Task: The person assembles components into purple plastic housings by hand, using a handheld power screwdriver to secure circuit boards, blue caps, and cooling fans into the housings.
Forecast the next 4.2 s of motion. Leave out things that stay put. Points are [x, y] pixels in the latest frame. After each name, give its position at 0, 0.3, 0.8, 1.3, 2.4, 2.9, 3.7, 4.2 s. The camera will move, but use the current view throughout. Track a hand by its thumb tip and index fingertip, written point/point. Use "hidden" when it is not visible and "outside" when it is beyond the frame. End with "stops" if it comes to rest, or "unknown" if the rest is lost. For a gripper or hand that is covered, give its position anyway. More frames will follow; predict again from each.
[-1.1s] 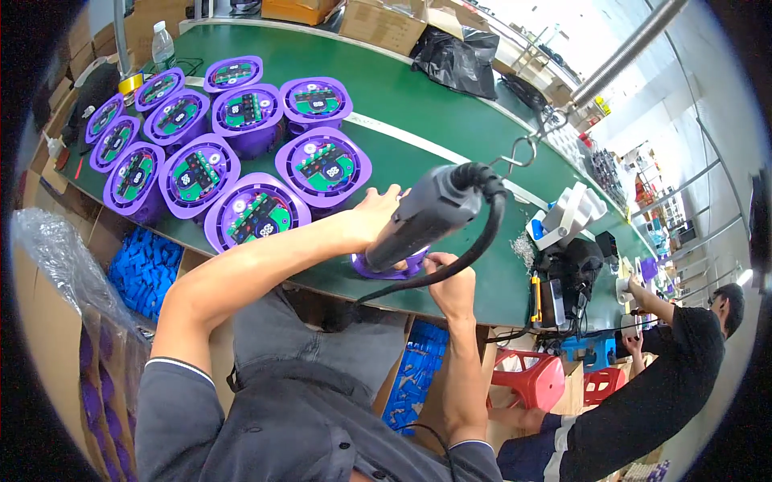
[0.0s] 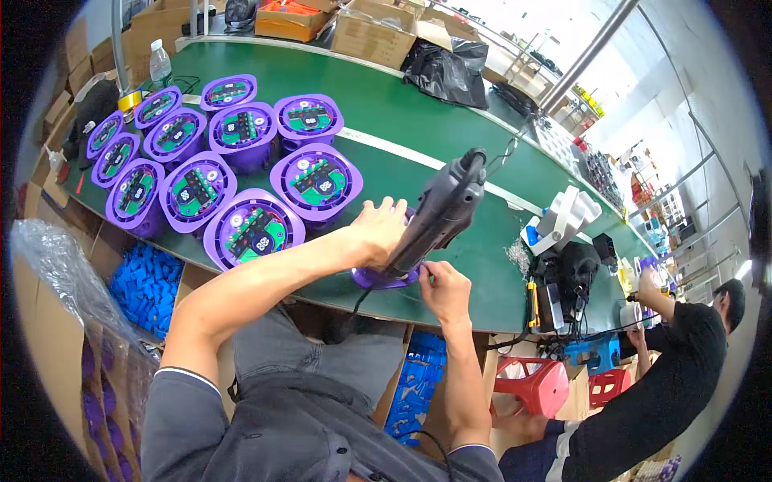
dark grey power screwdriver: [437, 214] [434, 214] [412, 211] [393, 206] [386, 172] [379, 120] [343, 182] [352, 239]
purple housing with white fan: [387, 263] [385, 263] [395, 258] [402, 252] [415, 224] [422, 175] [419, 171] [422, 107]
left hand: [392, 261]/[413, 225] [392, 265]/[404, 228] [400, 268]/[408, 211] [405, 259]/[411, 198] [396, 238]/[396, 195] [404, 174]/[402, 137] [324, 200]/[357, 153] [150, 263]/[131, 225]
right hand: [426, 266]/[428, 265] [460, 254]/[462, 253] [446, 239]/[458, 229] [512, 249]/[521, 242] [425, 227]/[440, 204] [443, 159]/[442, 172] [400, 209]/[405, 199] [405, 176]/[413, 166]

